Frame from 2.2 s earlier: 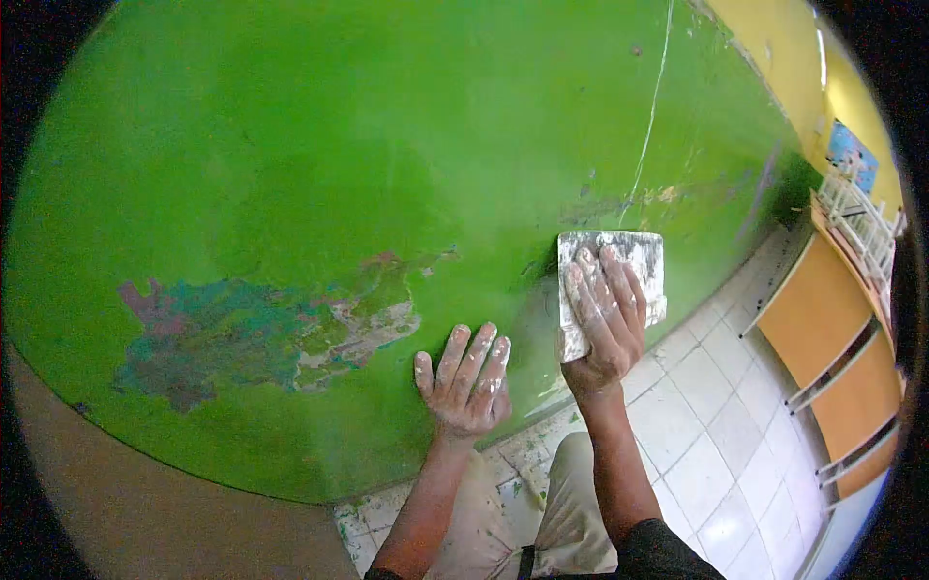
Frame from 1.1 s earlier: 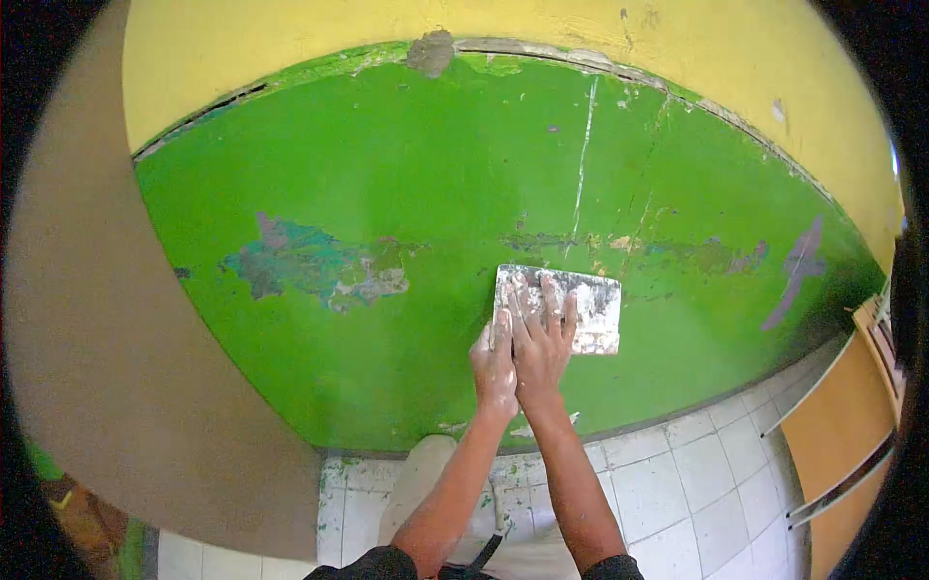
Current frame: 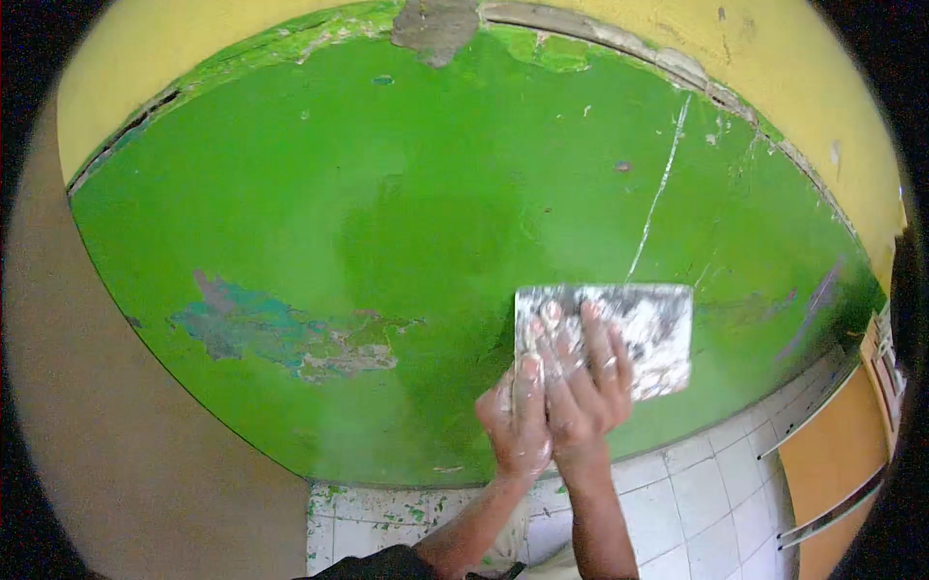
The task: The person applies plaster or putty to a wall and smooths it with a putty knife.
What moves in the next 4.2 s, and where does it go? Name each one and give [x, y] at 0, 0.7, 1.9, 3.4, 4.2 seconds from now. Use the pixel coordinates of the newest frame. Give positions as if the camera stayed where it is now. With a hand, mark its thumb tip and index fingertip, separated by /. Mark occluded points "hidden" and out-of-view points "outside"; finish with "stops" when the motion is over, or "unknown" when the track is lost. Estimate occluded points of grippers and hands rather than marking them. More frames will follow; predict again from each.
wide plaster-covered putty knife: [602, 342] [602, 370] [617, 391] [647, 327] [642, 317]
left hand: [527, 362]/[546, 388] [533, 390]/[548, 412] [556, 402]/[568, 420] [584, 327]/[595, 351] [562, 327]/[576, 362]
right hand: [544, 363]/[541, 338] [552, 389]/[549, 366] [571, 405]/[571, 385] [594, 348]/[593, 321] [586, 334]/[580, 315]

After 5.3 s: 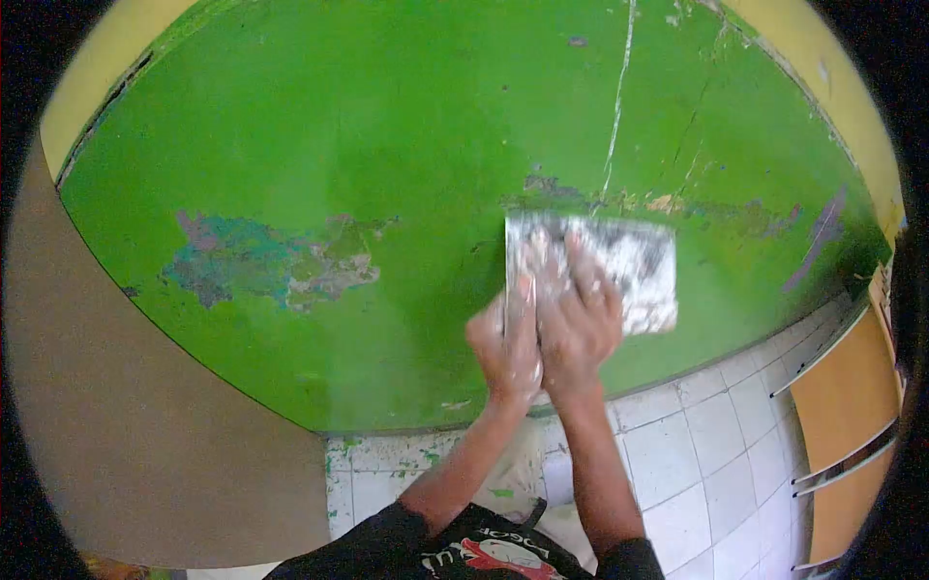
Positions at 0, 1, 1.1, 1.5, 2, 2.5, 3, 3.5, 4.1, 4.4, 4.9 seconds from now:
wide plaster-covered putty knife: [591, 275] [550, 215] [561, 280] [617, 261] [632, 290] [655, 286] [678, 287] [675, 289] [657, 306] [683, 261] [673, 263]
left hand: [520, 291]/[531, 316] [460, 229]/[489, 269] [489, 291]/[504, 324] [553, 268]/[561, 310] [579, 278]/[583, 316] [611, 283]/[610, 316] [638, 291]/[645, 320] [629, 302]/[637, 322] [622, 298]/[622, 326] [644, 265]/[646, 295] [628, 264]/[627, 301]
right hand: [537, 286]/[533, 271] [483, 235]/[477, 210] [505, 300]/[503, 279] [568, 276]/[566, 257] [594, 287]/[593, 274] [614, 299]/[616, 285] [643, 293]/[643, 281] [640, 303]/[639, 293] [621, 311]/[621, 301] [641, 275]/[642, 266] [635, 271]/[634, 261]

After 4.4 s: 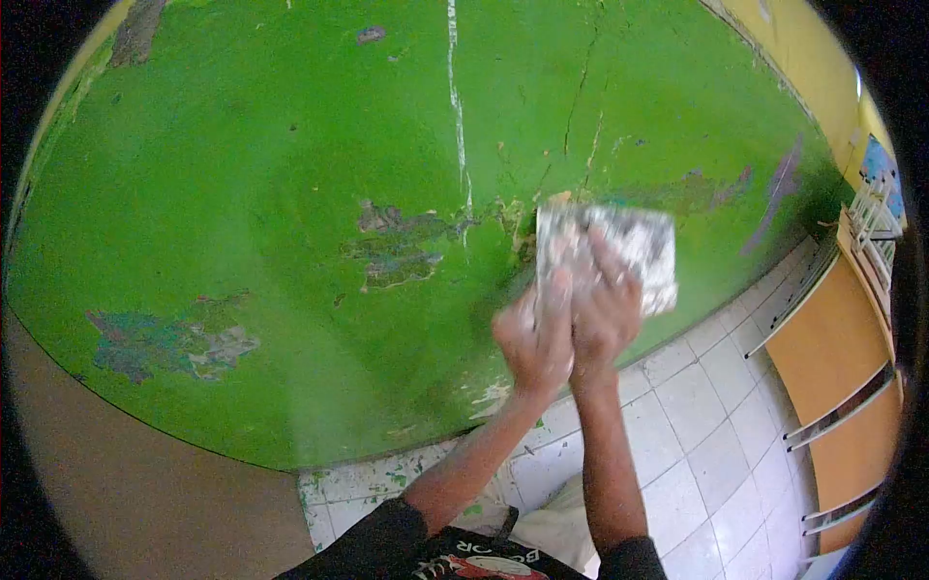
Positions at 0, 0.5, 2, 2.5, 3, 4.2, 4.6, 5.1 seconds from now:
wide plaster-covered putty knife: [605, 262] [590, 270] [622, 261] [659, 144] [679, 137] [698, 72] [628, 260] [623, 283]
left hand: [553, 278]/[562, 310] [531, 280]/[538, 323] [562, 269]/[572, 306] [602, 126]/[603, 191] [628, 93]/[628, 162] [652, 34]/[647, 93] [591, 258]/[588, 291] [580, 290]/[582, 316]
right hand: [556, 286]/[556, 275] [542, 287]/[541, 274] [571, 280]/[575, 282] [606, 161]/[605, 155] [623, 138]/[630, 148] [649, 75]/[651, 41] [595, 269]/[596, 248] [583, 296]/[585, 276]

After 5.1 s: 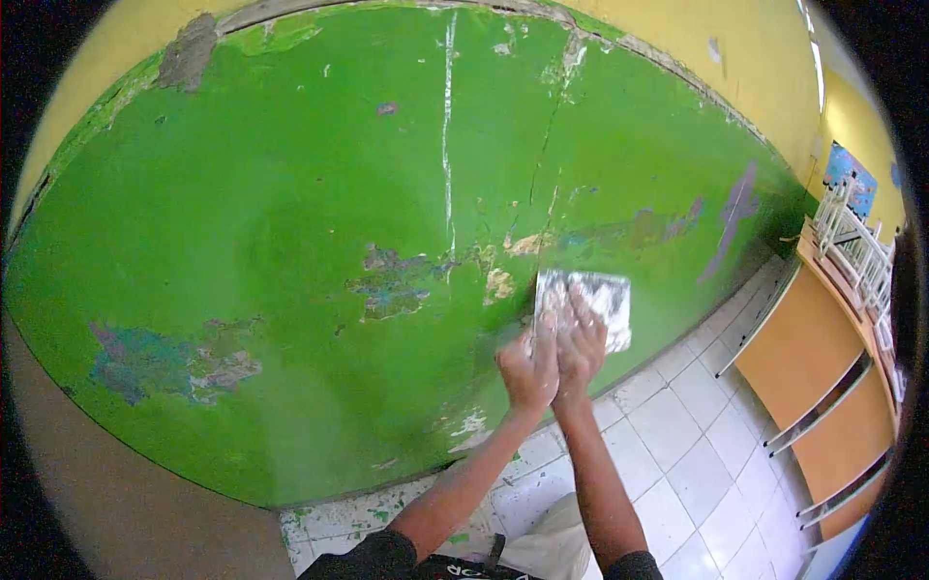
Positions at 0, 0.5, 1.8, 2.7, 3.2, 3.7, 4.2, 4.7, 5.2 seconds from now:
wide plaster-covered putty knife: [584, 312] [562, 355] [450, 243] [540, 468] [535, 481] [518, 491] [505, 494] [488, 495] [477, 456]
left hand: [545, 320]/[549, 343] [531, 352]/[532, 366] [372, 271]/[394, 314] [421, 417]/[392, 390] [405, 413]/[396, 378] [115, 344]/[82, 362] [382, 408]/[374, 381] [388, 444]/[386, 412] [260, 402]/[199, 329]
right hand: [549, 326]/[550, 308] [531, 359]/[534, 349] [396, 292]/[387, 265] [536, 459]/[545, 448] [540, 463]/[548, 454] [518, 475]/[530, 463] [515, 480]/[526, 475] [489, 488]/[508, 478] [473, 460]/[493, 457]

